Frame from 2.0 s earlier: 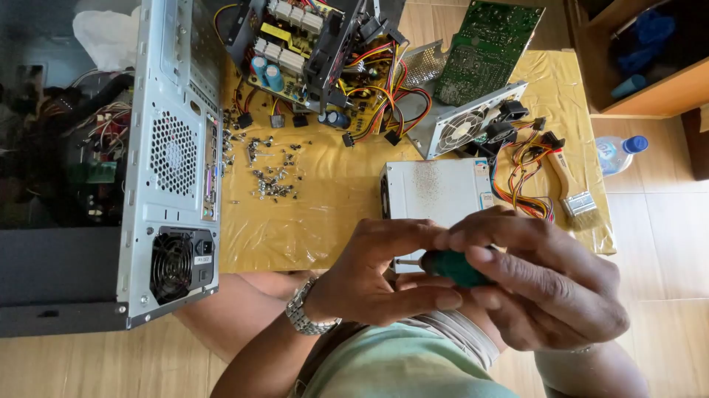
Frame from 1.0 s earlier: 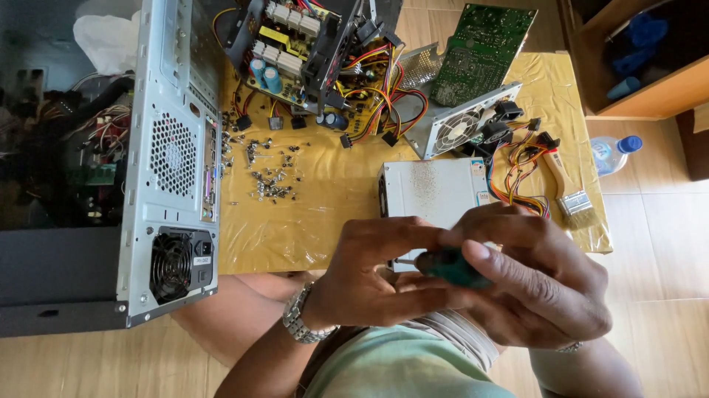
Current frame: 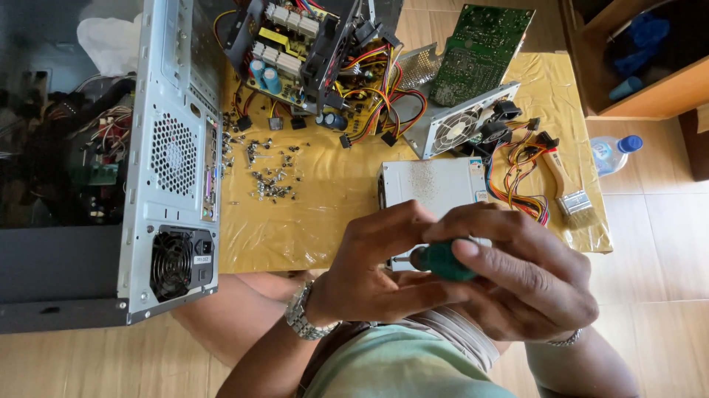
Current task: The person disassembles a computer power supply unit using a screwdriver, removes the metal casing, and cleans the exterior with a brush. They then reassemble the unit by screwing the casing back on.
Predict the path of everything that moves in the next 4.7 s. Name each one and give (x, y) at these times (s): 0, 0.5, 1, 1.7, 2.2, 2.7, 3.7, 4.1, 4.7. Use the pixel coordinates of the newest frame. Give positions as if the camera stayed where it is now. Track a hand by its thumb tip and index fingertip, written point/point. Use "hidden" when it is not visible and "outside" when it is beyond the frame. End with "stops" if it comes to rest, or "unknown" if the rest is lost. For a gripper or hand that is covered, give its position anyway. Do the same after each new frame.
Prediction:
green-handled screwdriver: (439, 260) (441, 252) (452, 258) (462, 161) (431, 129) (410, 107) (427, 89) (425, 114) (408, 92)
left hand: (460, 294)/(457, 243) (465, 284)/(457, 232) (395, 269)/(397, 253) (291, 192)/(293, 180) (388, 193)/(378, 160) (385, 178)/(387, 151) (423, 141)/(439, 118) (407, 159)/(409, 143) (407, 139)/(384, 109)
right hand: (457, 292)/(463, 242) (462, 280)/(469, 243) (457, 297)/(500, 252) (473, 172)/(523, 128) (435, 138)/(471, 79) (394, 103)/(407, 61) (433, 125)/(423, 64) (420, 147)/(405, 107) (432, 104)/(407, 83)

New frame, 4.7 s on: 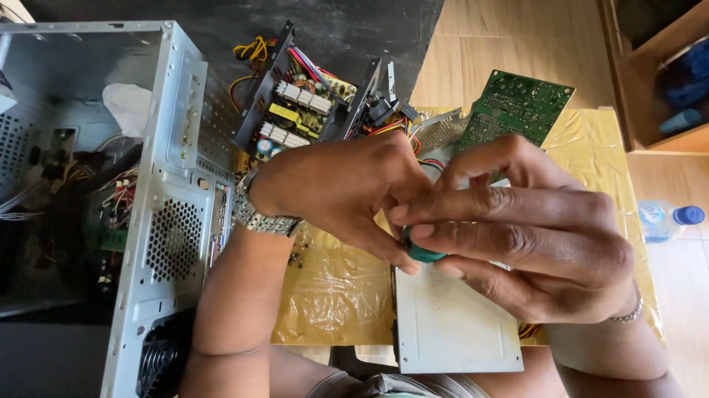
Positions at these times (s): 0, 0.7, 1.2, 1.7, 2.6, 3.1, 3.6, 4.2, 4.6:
green-handled screwdriver: (422, 245) (421, 223) (424, 234) (418, 240) (423, 232) (417, 233) (416, 234) (419, 232) (423, 216)
left hand: (421, 275)/(397, 232) (428, 274)/(399, 210) (414, 260)/(410, 243) (412, 289)/(423, 243) (422, 279)/(407, 247) (408, 275)/(415, 253) (406, 262)/(438, 250) (423, 275)/(408, 222) (422, 272)/(421, 237)
right hand: (450, 267)/(422, 231) (421, 278)/(428, 214) (405, 252)/(421, 211) (412, 283)/(439, 208) (434, 250)/(446, 201) (423, 272)/(432, 208) (438, 250)/(437, 204) (426, 273)/(427, 200) (424, 240)/(458, 181)

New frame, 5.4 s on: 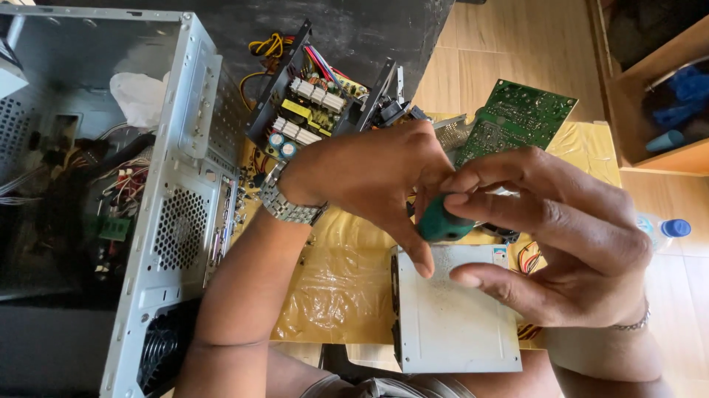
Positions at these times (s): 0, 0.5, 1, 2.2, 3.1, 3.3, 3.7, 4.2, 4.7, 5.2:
green-handled screwdriver: (441, 221) (463, 248) outside (600, 287) (590, 289) stops
grey metal power supply cover: (456, 310) (456, 310) (456, 310) (456, 310) (455, 311) (455, 310) (450, 311) (455, 341) (449, 327) (445, 337)
power supply body with fan and cables: (453, 311) (453, 311) (453, 311) (453, 311) (453, 311) (445, 309) (441, 311) (436, 345) (438, 334) (439, 346)
left hand: (430, 277)/(411, 214) (404, 267)/(403, 266) (411, 260)/(407, 261) (320, 251)/(315, 255) (426, 379)/(389, 309) (425, 373)/(398, 312) (422, 367)/(393, 310) (404, 365)/(389, 284) (400, 355)/(393, 282) (397, 363)/(387, 285)
right hand: (457, 280)/(459, 200) (463, 273)/(470, 227) outside (596, 322)/(611, 315) (442, 381)/(397, 290) (447, 382)/(404, 297) outside/(402, 293) outside/(406, 350) outside/(404, 330) outside/(415, 333)

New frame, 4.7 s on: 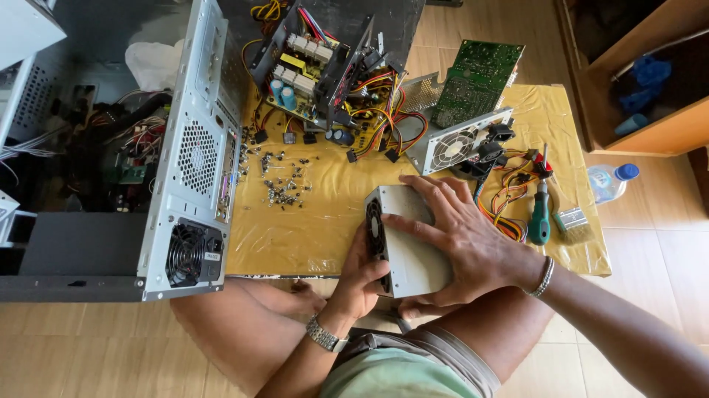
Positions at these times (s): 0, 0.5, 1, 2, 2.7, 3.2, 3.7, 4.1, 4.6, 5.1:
grey metal power supply cover: (427, 240) (423, 247) (421, 239) (524, 206) (492, 230) (347, 219) (384, 196) (390, 196) (403, 216) (373, 194)
power supply body with fan and cables: (417, 242) (416, 249) (420, 241) (423, 238) (455, 232) stops
wooden brush with red tip: (561, 200) (561, 200) (561, 200) (561, 200) (561, 200) (561, 200) (562, 217) (556, 274) (489, 237) (426, 269)
left hand: (385, 262)/(378, 214) (383, 272)/(373, 218) (379, 265)/(374, 217) (375, 262)/(367, 205) (374, 273)/(358, 203) (295, 257)/(304, 208) (373, 262)/(329, 194) (399, 281)/(342, 207) (422, 318)/(351, 227) (358, 293)/(312, 223)
right hand: (406, 314)/(384, 218) (422, 320)/(391, 210) (538, 257)/(553, 226) (538, 294)/(555, 178) (512, 213)/(463, 199) (545, 201)/(557, 185) (550, 239)/(570, 231) (509, 280)/(524, 261) (430, 226)/(446, 221) (382, 281)/(382, 251)

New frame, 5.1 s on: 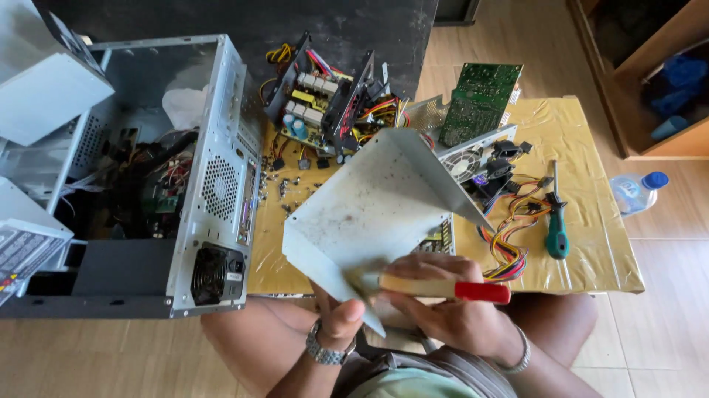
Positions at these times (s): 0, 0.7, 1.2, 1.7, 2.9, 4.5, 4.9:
grey metal power supply cover: (377, 216) (413, 224) (384, 221) (360, 218) (386, 222) (405, 229) (406, 215)
wooden brush with red tip: (427, 287) (440, 291) (446, 279) (451, 296) (461, 288) (409, 245) (458, 366)
left hand: (365, 311)/(319, 245) (375, 321)/(348, 247) (421, 329)/(354, 259) (395, 316)/(318, 244) (418, 325)/(351, 248) (329, 305)/(352, 223) (333, 280)/(365, 218)
right hand: (383, 299)/(383, 271) (389, 306)/(388, 277) (393, 281)/(400, 265) (401, 294)/(395, 273) (397, 278)/(396, 257) (414, 263)/(397, 258) (391, 305)/(364, 281)

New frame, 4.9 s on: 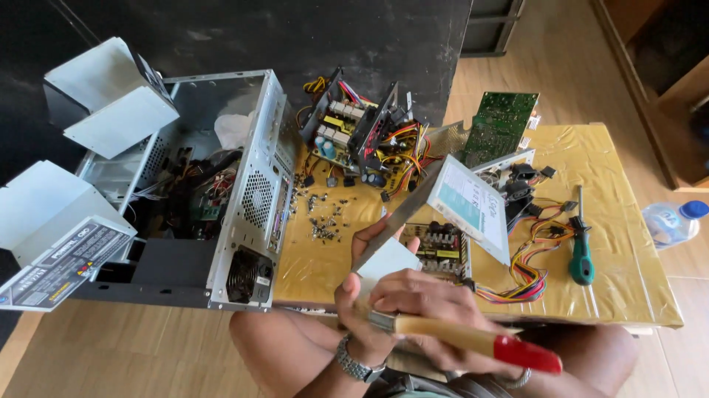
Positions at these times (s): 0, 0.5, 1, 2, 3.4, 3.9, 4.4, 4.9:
grey metal power supply cover: (423, 224) (429, 227) (423, 228) (429, 237) (425, 233) (420, 227) (418, 227) (396, 215)
wooden brush with red tip: (449, 334) (456, 323) (451, 312) (448, 258) (450, 276) (465, 285) (503, 338) (496, 336)
left hand: (353, 277)/(386, 227) (359, 277)/(388, 228) (349, 270)/(383, 220) (349, 278)/(383, 215) (364, 252)/(423, 241) (374, 258)/(413, 243) (425, 303)/(385, 224) (440, 289)/(341, 217)
right hand: (404, 303)/(381, 282) (409, 298)/(386, 283) (407, 292)/(395, 272) (415, 272)/(402, 251) (437, 282)/(396, 261) (437, 268)/(409, 248) (469, 328)/(443, 270) (471, 303)/(460, 264)

